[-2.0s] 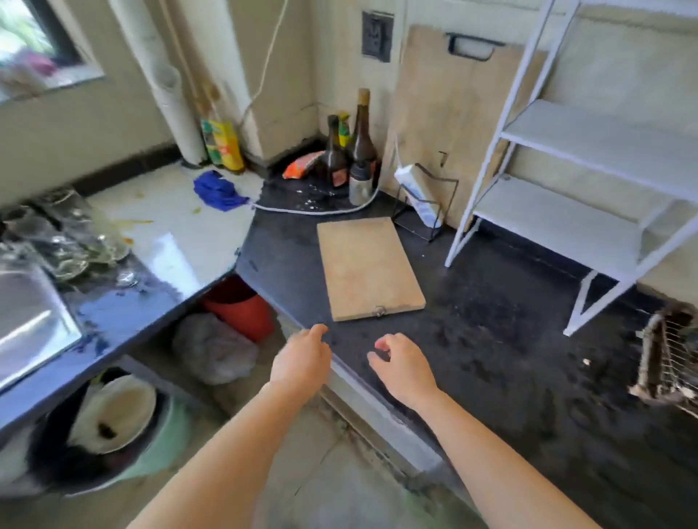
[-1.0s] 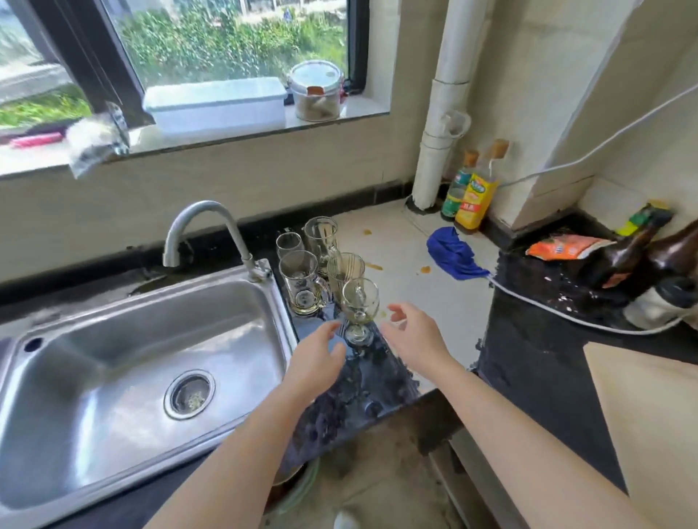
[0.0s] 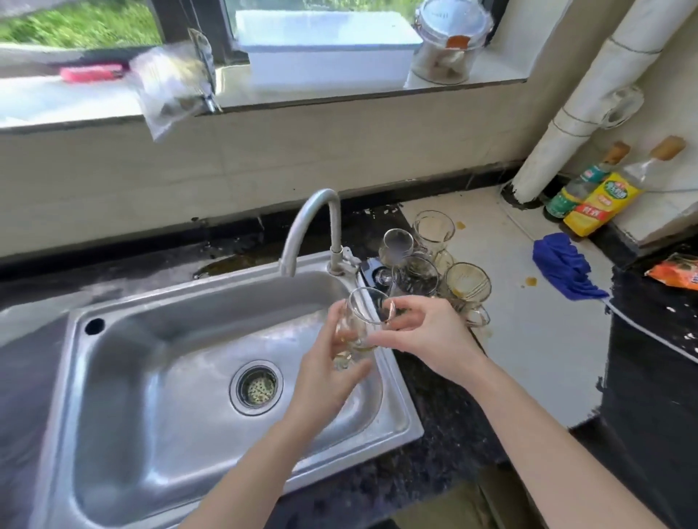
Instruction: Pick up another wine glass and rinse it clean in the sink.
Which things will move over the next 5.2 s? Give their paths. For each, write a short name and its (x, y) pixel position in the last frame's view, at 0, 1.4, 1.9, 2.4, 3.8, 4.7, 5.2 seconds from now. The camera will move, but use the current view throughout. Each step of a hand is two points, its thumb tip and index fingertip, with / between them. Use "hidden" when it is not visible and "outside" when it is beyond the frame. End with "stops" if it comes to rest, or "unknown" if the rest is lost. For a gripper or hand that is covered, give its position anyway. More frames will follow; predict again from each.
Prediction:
clear stemmed wine glass: (362, 322) (291, 333) (292, 336) (295, 335) (284, 330) (284, 324) (284, 333)
left hand: (370, 358)/(348, 297) (309, 337)/(278, 307) (307, 344)/(279, 311) (308, 353)/(291, 322) (265, 304)/(296, 340) (265, 308)/(285, 340) (276, 319)/(294, 355)
right hand: (364, 339)/(375, 305) (355, 271)/(343, 266) (346, 269)/(335, 264) (277, 331)/(287, 295) (259, 292)/(276, 293) (266, 276)/(283, 290) (262, 279)/(294, 306)

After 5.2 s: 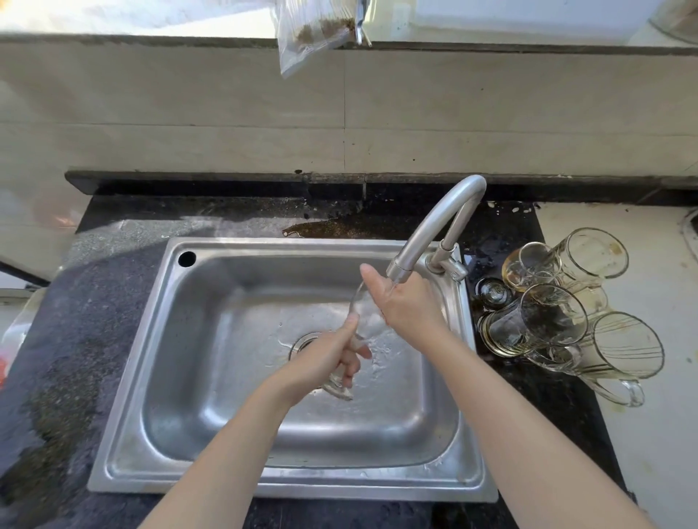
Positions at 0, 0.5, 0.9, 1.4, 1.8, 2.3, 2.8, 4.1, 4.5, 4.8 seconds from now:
clear stemmed wine glass: (361, 325) (369, 324) (380, 318) (401, 315) (394, 308) (366, 313) (367, 323) (373, 308) (390, 318) (406, 316)
left hand: (361, 315)/(371, 360) (383, 344)/(373, 364) (370, 316)/(370, 331) (432, 293)/(412, 291) (382, 278)/(387, 289) (356, 335)/(359, 348) (388, 342)/(378, 355) (382, 334)/(387, 341) (391, 277)/(390, 297) (420, 277)/(402, 301)
right hand: (359, 265)/(386, 307) (351, 327)/(367, 280) (395, 283)/(387, 294) (412, 295)/(386, 313) (415, 285)/(399, 302) (369, 280)/(381, 296) (344, 315)/(357, 282) (355, 270)/(364, 273) (408, 296)/(403, 317) (412, 298)/(392, 318)

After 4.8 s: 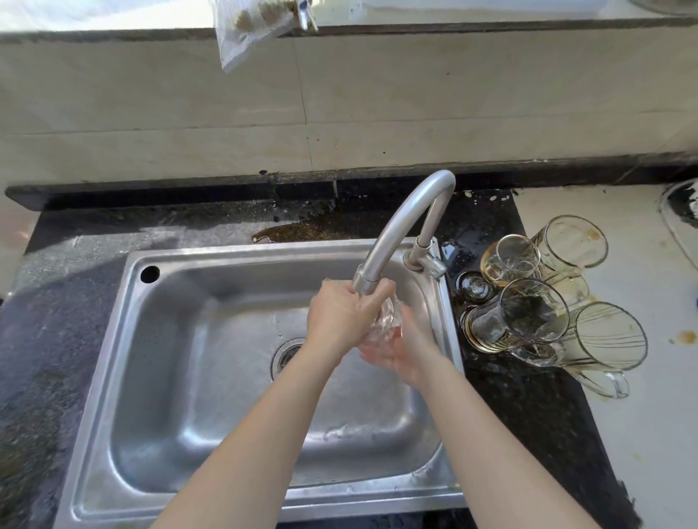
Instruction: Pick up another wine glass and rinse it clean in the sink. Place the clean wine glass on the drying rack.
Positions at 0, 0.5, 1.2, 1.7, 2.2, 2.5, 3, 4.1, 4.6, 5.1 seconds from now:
clear stemmed wine glass: (384, 321) (376, 321) (352, 334) (312, 397) (383, 513) outside outside hidden hidden hidden
left hand: (394, 280)/(376, 309) (355, 286)/(362, 302) (335, 306)/(335, 315) (312, 313)/(314, 328) (347, 320)/(335, 358) (354, 321)/(343, 352) (308, 402)/(307, 363) unknown
right hand: (391, 300)/(372, 320) (420, 274)/(422, 259) (434, 265)/(429, 252) (426, 272)/(417, 253) (333, 374)/(328, 373) (352, 379)/(342, 377) (383, 415)/(375, 424) unknown

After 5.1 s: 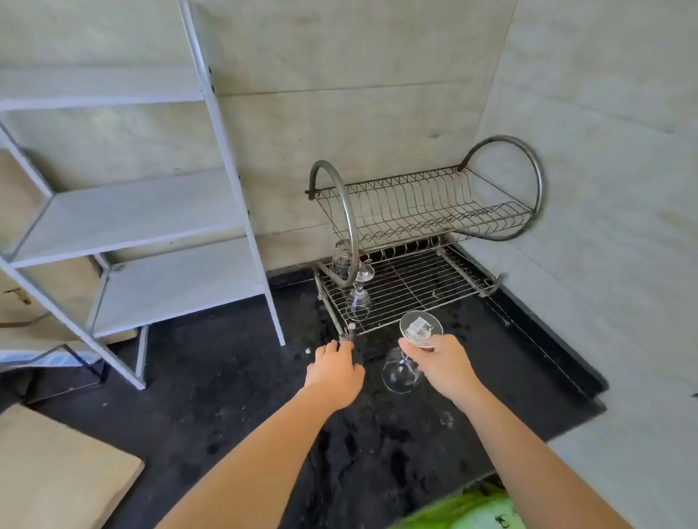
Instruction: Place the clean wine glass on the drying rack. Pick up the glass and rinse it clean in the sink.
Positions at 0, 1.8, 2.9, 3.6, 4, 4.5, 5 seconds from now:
clear stemmed wine glass: (408, 356) (383, 240) (344, 329) hidden hidden hidden hidden
left hand: (357, 360)/(350, 341) (353, 323)/(334, 303) outside unknown
right hand: (400, 340)/(406, 358) (377, 249)/(382, 257) outside unknown

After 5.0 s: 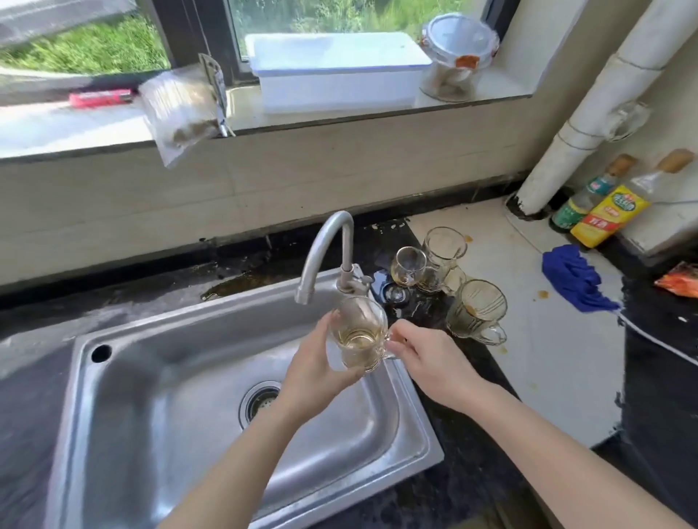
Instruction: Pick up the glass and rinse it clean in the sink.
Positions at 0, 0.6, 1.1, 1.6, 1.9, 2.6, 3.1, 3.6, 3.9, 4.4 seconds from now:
clear glass mug with handle: (360, 335) (302, 347) (302, 349) (300, 357) (302, 363) (297, 364) (306, 374) (302, 375) (302, 366) (296, 349)
left hand: (370, 365)/(346, 312) (313, 373)/(293, 345) (313, 375)/(290, 349) (316, 379)/(290, 355) (326, 388)/(300, 355) (264, 359)/(283, 350) (258, 341)/(296, 346) (288, 331)/(283, 345) (278, 333)/(307, 349) (280, 324)/(288, 348)
right hand: (385, 340)/(397, 348) (360, 283)/(362, 274) (366, 288)/(355, 284) (340, 308)/(350, 325) (321, 330)/(336, 353) (314, 333)/(332, 343) (319, 339)/(332, 348) (315, 325)/(311, 331) (292, 327)/(288, 322) (294, 295)/(295, 319)

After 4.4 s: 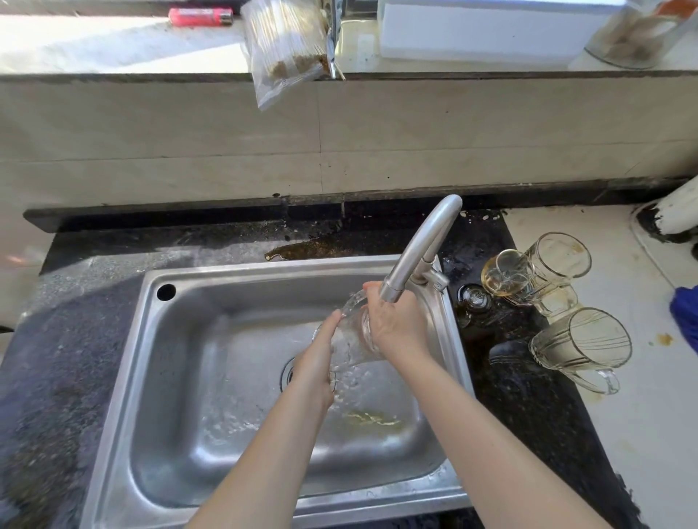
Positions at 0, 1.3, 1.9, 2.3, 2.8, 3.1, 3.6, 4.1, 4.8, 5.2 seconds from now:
clear glass mug with handle: (354, 336) (368, 333) (366, 335) (365, 327) (357, 337) (359, 334) (383, 318) (351, 328) (362, 334) (352, 329)
left hand: (345, 307)/(345, 331) (344, 330)/(347, 341) (344, 321)/(333, 339) (342, 303)/(339, 329) (327, 305)/(334, 318) (325, 285)/(332, 321) (344, 341)/(359, 338) (323, 340)/(312, 340) (327, 336)/(312, 340) (338, 344)/(335, 344)
right hand: (370, 281)/(364, 307) (345, 326)/(369, 290) (356, 350)/(365, 297) (377, 316)/(388, 312) (356, 326)/(370, 314) (368, 307)/(381, 315) (383, 308)/(409, 308) (350, 311)/(368, 319) (338, 297)/(344, 309) (353, 294)/(353, 325)

